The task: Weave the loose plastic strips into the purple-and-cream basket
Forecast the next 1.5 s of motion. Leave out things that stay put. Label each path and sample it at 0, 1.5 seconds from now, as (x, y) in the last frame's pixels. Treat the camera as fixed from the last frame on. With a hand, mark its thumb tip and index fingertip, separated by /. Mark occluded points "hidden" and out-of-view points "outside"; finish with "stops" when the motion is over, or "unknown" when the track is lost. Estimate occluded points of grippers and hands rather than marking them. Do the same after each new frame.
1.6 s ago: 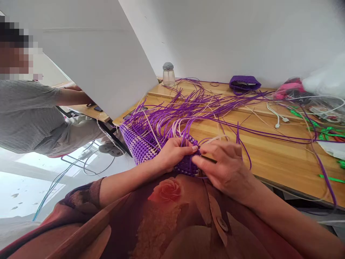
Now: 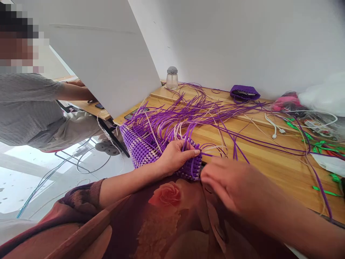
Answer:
purple plastic strip: (197, 164) (200, 152)
right hand: (209, 173)/(210, 180) (197, 152)/(202, 153)

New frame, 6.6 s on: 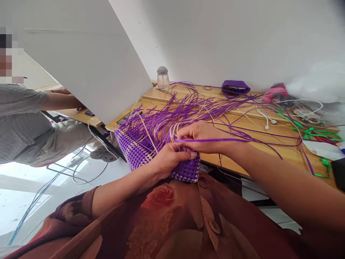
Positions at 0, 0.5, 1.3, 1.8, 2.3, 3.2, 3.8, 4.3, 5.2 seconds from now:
purple plastic strip: (208, 140) (204, 142) (201, 175) (200, 172) (200, 182) (207, 167) (211, 142) (207, 170) (186, 150)
cream plastic strip: hidden hidden (208, 144) (208, 144) (208, 144) (198, 137) (211, 129) (203, 133) hidden
left hand: (198, 155)/(196, 150) (196, 153)/(192, 148) (195, 149)/(186, 151) (195, 148)/(186, 153) (196, 152)/(190, 157) (195, 152)/(189, 155) (189, 160)/(189, 152) (193, 158)/(188, 152) (191, 160)/(190, 155)
right hand: (178, 144)/(189, 148) (175, 144)/(182, 149) (195, 162)/(196, 163) (194, 175)/(199, 183) (194, 170)/(198, 180) (202, 128)/(207, 135) (223, 115)/(223, 123) (211, 135)/(211, 132) (187, 159)/(180, 151)

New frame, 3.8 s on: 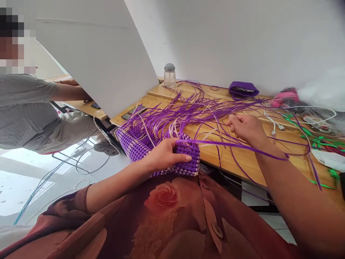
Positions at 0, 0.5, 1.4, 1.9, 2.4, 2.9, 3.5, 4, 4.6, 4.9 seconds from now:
purple plastic strip: (216, 142) (210, 170) (190, 149) (190, 142) (189, 141) (195, 128) (197, 136) (201, 143) (200, 139) (206, 140)
cream plastic strip: (216, 129) (209, 133) hidden hidden hidden hidden hidden hidden hidden hidden
left hand: (192, 159)/(192, 151) (197, 157)/(191, 151) (195, 159)/(194, 154) (194, 158)/(194, 154) (196, 157)/(193, 154) (194, 154)/(191, 153) stops
right hand: (229, 116)/(229, 125) (217, 135)/(217, 132) (191, 157)/(184, 149) (196, 142)/(188, 140) (196, 142)/(187, 141) (204, 139)/(193, 135) (205, 139)/(198, 140) (192, 139)/(202, 147) (206, 132)/(206, 140) (205, 134)/(212, 150)

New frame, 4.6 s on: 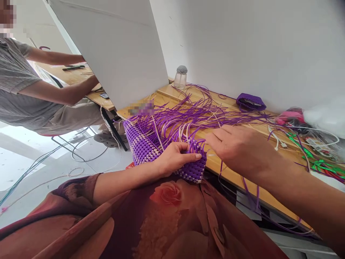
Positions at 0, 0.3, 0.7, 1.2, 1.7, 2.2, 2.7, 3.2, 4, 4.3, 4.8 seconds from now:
purple plastic strip: (209, 145) (216, 147) (204, 148) (198, 151) (195, 149) (209, 179) (217, 185) (215, 188) (212, 188) (198, 154) (202, 158)
cream plastic strip: hidden hidden hidden hidden hidden (206, 142) (204, 142) (193, 151) (204, 147) (219, 146) (219, 146)
left hand: (204, 157)/(197, 158) (203, 158)/(197, 158) (203, 162)/(198, 160) (204, 163)/(197, 159) (203, 161)/(199, 157) (203, 160)/(196, 157) (201, 164)/(196, 159) (203, 166)/(199, 161) (202, 159)/(194, 154) (202, 159)/(194, 155) (204, 156)/(196, 157)
right hand: (216, 139)/(214, 147) (217, 141)/(220, 158) (203, 147)/(204, 152) (199, 153)/(196, 155) (198, 150)/(190, 150) (213, 156)/(207, 161) (204, 141)/(206, 146) (201, 153)/(198, 163) (216, 158)/(209, 163) (207, 158)/(199, 156) (203, 158)/(204, 164)

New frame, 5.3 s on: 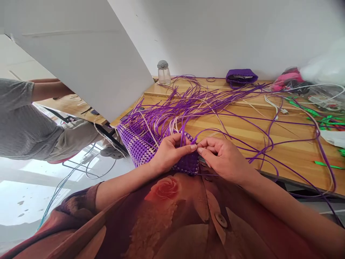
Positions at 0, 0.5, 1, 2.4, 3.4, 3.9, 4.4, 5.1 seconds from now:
purple plastic strip: (199, 147) (199, 150) (197, 154) (204, 141) (196, 143) (184, 156) (193, 140) (194, 137)
left hand: (197, 147)/(190, 148) (194, 146)/(191, 147) (194, 143)/(187, 149) (191, 145)/(182, 147) stops
right hand: (197, 149)/(198, 155) (198, 152)/(200, 158) (200, 158)/(193, 151) (222, 148)/(212, 140) (198, 145)/(194, 145) (193, 161)/(186, 164) (186, 141)/(191, 142) (193, 123)/(202, 141)

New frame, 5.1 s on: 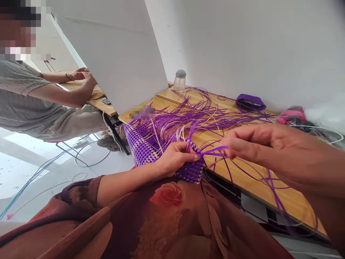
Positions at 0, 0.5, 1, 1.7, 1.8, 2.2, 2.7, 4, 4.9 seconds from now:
purple plastic strip: (217, 151) (213, 141) (211, 134) hidden hidden hidden hidden hidden hidden
purple plastic strip: hidden hidden hidden (212, 135) (211, 131) (209, 147) (199, 152) (209, 159) (200, 166)
left hand: (201, 158)/(193, 157) (201, 157)/(192, 156) (211, 155)/(198, 153) (209, 161)/(204, 154) (207, 158)/(205, 153) (205, 154)/(203, 148) (204, 154)/(195, 154) (199, 151)/(191, 152) (201, 151)/(195, 153)

